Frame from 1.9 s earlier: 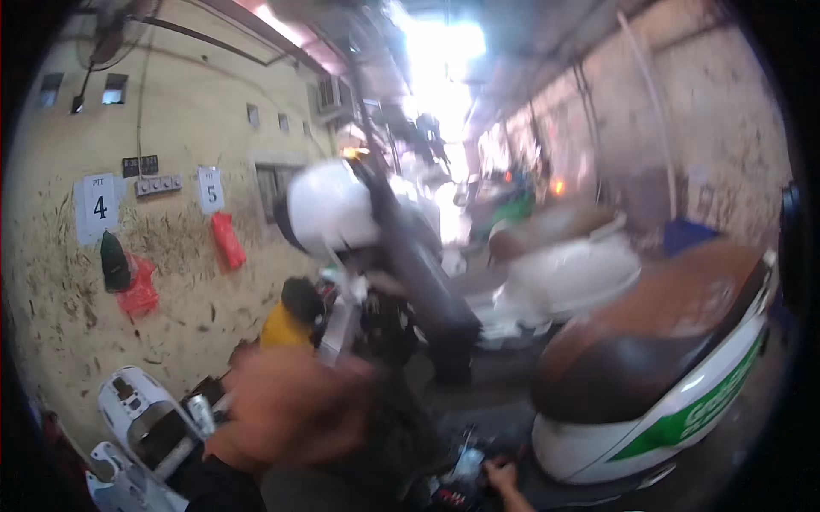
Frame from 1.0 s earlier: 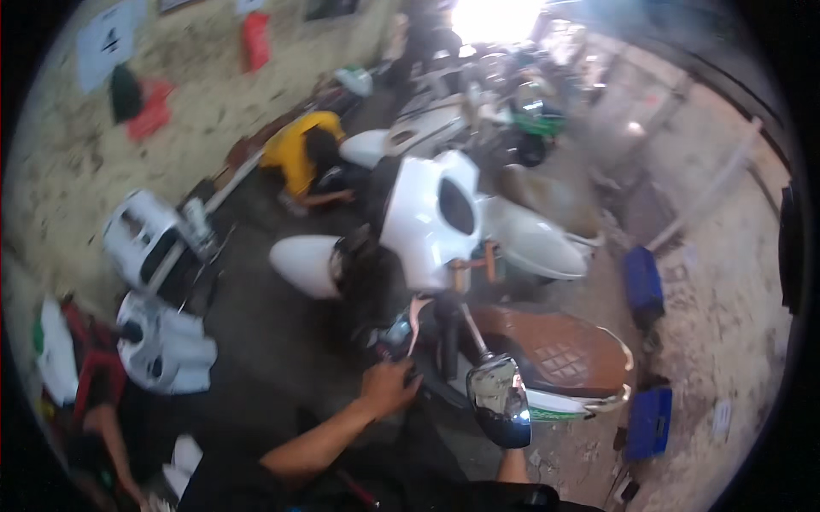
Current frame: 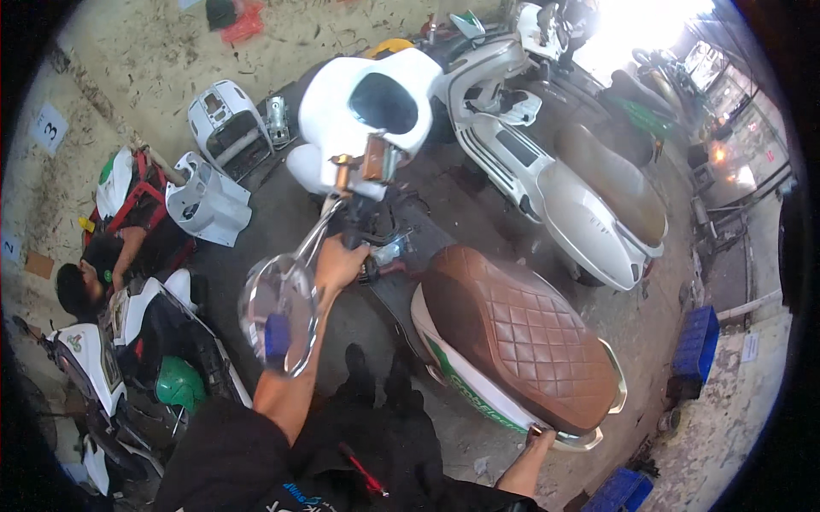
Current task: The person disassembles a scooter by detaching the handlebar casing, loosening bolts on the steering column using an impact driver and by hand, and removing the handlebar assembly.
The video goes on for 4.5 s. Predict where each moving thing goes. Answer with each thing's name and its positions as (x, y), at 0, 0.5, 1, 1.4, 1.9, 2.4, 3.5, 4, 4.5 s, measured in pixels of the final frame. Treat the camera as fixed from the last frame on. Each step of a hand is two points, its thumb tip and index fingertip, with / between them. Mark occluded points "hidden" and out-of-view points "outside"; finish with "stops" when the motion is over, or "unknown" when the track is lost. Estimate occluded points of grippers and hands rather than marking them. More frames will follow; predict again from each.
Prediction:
white scooter with brown quilted seat: (416, 262) (413, 243) (419, 233) (419, 241) (409, 250) (409, 251) (453, 251) (443, 261) (418, 262)
left hand: (366, 245)/(360, 244) (310, 248)/(295, 236) (265, 212)/(257, 194) (267, 200)/(244, 188) (270, 201)/(249, 187) (251, 195)/(233, 179) (275, 228)/(236, 202) (336, 274)/(323, 264) (255, 218)/(219, 184)
right hand: (557, 418)/(549, 415) (558, 417)/(543, 417) (558, 414)/(542, 417) (547, 403)/(532, 411) (583, 309)/(591, 317) (574, 307)/(587, 314) (489, 320)/(497, 320) (496, 325)/(501, 328) (488, 333)/(495, 335)

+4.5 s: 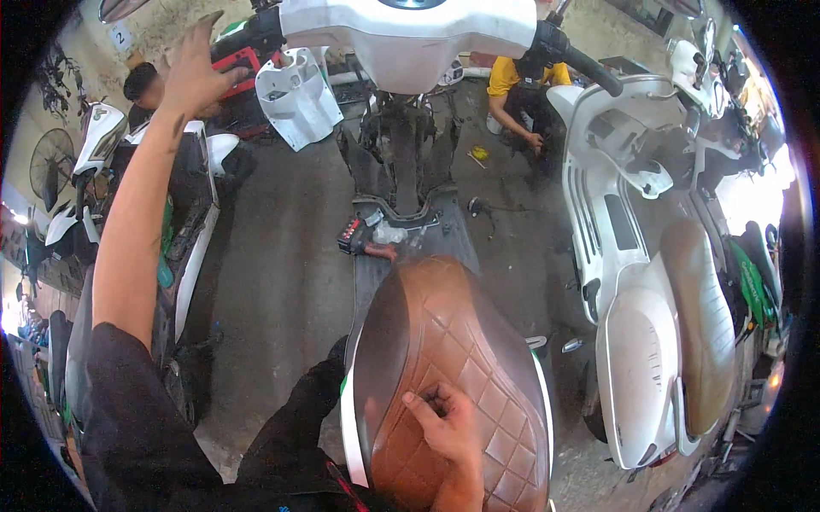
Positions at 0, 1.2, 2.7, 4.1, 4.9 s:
white scooter with brown quilted seat: (413, 248) (432, 249) (394, 183) (441, 208) (441, 208)
left hand: (239, 59)/(218, 8) (216, 80)/(211, 58) (260, 88)/(257, 57) (363, 239)/(365, 218) (391, 209)/(391, 200)
right hand: (407, 394)/(419, 405) (406, 383)/(412, 392) (475, 366)/(459, 360) outside unknown

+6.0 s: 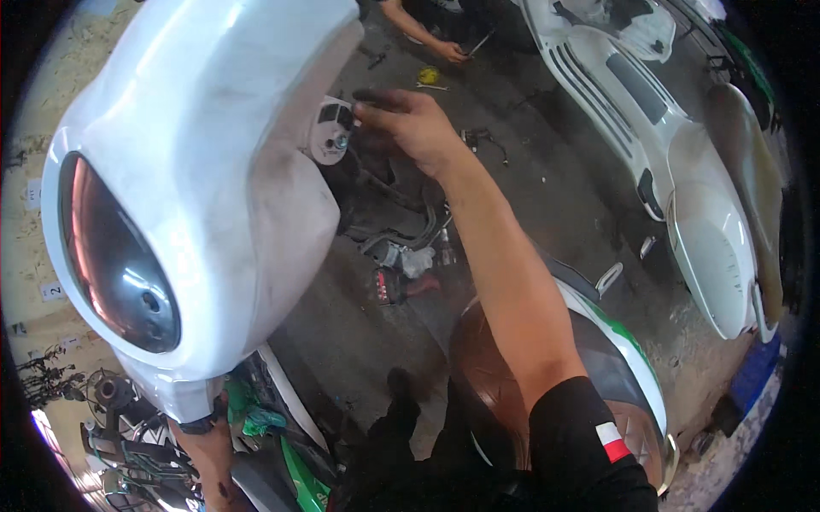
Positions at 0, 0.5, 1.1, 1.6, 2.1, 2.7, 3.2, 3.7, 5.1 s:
white scooter with brown quilted seat: (448, 282) (460, 282) (469, 274) (461, 266) (458, 261) (460, 272) (451, 282) (445, 281) (420, 254)
black-headed scooter key: hidden hidden hidden (470, 285) (467, 268) (459, 226) (362, 154) hidden hidden
left hand: (221, 398)/(185, 387) (209, 398)/(178, 388) (203, 407)/(174, 391) (200, 424)/(177, 413) (207, 424)/(177, 417) (214, 401)/(175, 386) (217, 391)/(182, 379) (227, 393)/(188, 380) (230, 426)/(264, 416)
right hand: (357, 114)/(358, 104) (372, 119)/(372, 107) (549, 167)/(561, 165) (483, 287)/(473, 273) (483, 294)/(480, 277) (458, 231)/(459, 207) (371, 147)/(383, 161) (353, 130)/(365, 141) (359, 444)/(365, 442)

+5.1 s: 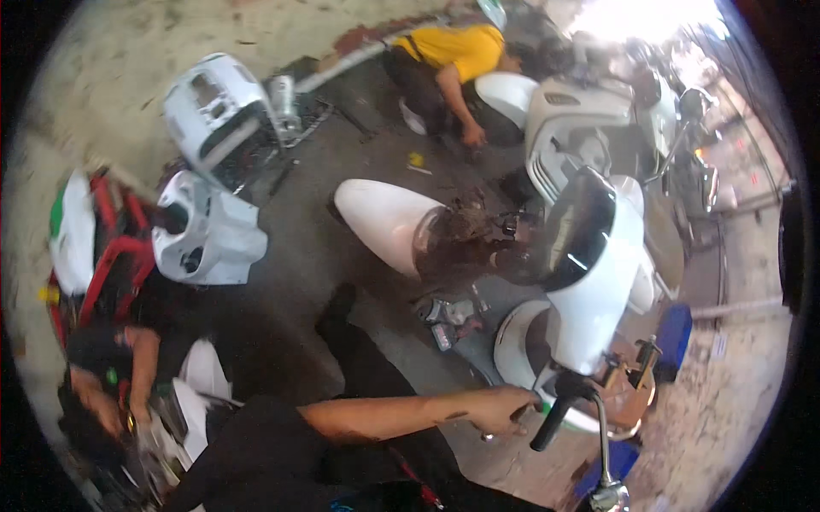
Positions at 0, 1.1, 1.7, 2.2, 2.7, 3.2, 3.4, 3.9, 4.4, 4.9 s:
white scooter with brown quilted seat: (500, 301) (500, 301) (500, 301) (500, 301) (500, 301) (500, 301) (500, 301) (501, 327) (509, 322) (515, 318)
left hand: (520, 431)/(535, 401) (517, 233)/(516, 233) (492, 229)/(494, 233) (491, 231)/(496, 233) (486, 229)/(502, 228) (474, 233)/(478, 225) (450, 373)/(458, 363) (530, 378)/(517, 356) (509, 370)/(493, 353) (508, 388)/(493, 379)
right hand: (463, 462)/(460, 461) (285, 388)/(287, 398) (285, 386)/(280, 392) (277, 392)/(276, 400) (272, 385)/(271, 388) (428, 496)/(430, 495) (536, 492)/(542, 491) (601, 358)/(604, 357) (645, 394)/(639, 396) (644, 384)/(650, 388)

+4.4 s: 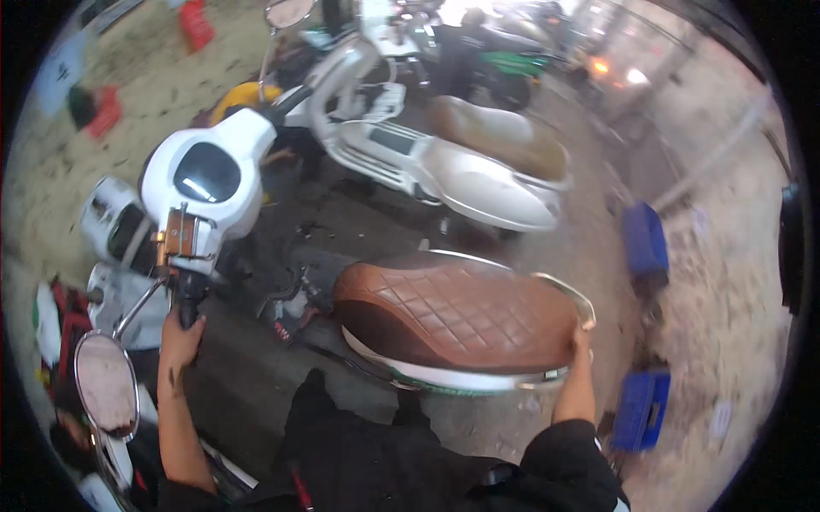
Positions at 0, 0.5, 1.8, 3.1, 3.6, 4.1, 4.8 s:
white scooter with brown quilted seat: (327, 297) (319, 282) (301, 263) (304, 262) stops
left hand: (202, 315)/(192, 305) (189, 326)/(176, 320) (190, 394)/(154, 394) (187, 382)/(155, 374) (186, 378)/(167, 379) (186, 359)/(175, 356) (186, 365)/(170, 363)
right hand: (579, 308)/(579, 314) (567, 297)/(583, 298) (246, 203)/(240, 192) (245, 207)/(243, 199) (246, 209)/(235, 199) (236, 200)/(235, 199) (231, 199)/(232, 211)

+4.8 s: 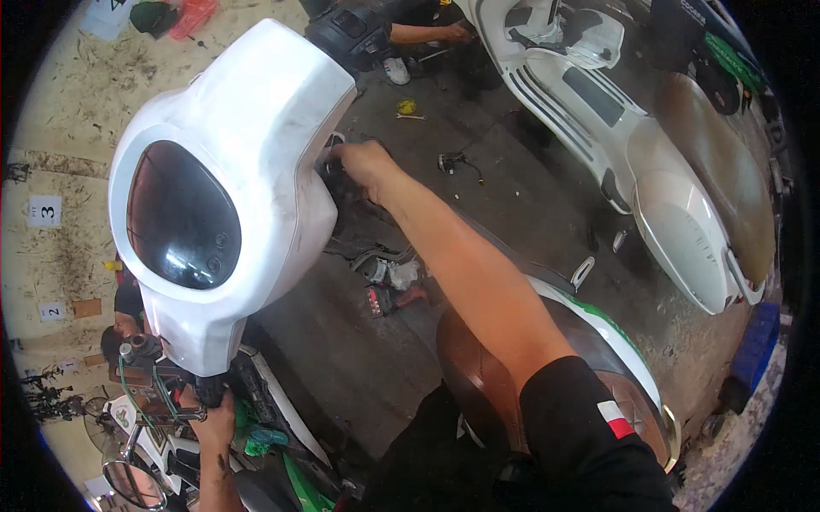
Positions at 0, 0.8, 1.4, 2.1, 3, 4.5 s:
white scooter with brown quilted seat: (433, 284) (434, 284) (425, 285) (410, 298) (417, 286) (420, 282)
black-headed scooter key: (332, 161) (333, 157) hidden hidden (333, 140) (328, 161)
left hand: (222, 385)/(205, 377) (218, 385)/(190, 373) (213, 390)/(178, 379) (177, 384)/(158, 384) (146, 356)/(132, 355) (311, 414)/(270, 421)
right hand: (332, 147)/(339, 160) (330, 145)/(334, 161) (332, 161)/(346, 164) (303, 127)/(285, 141) (335, 162)/(333, 128) (325, 175)/(326, 145)

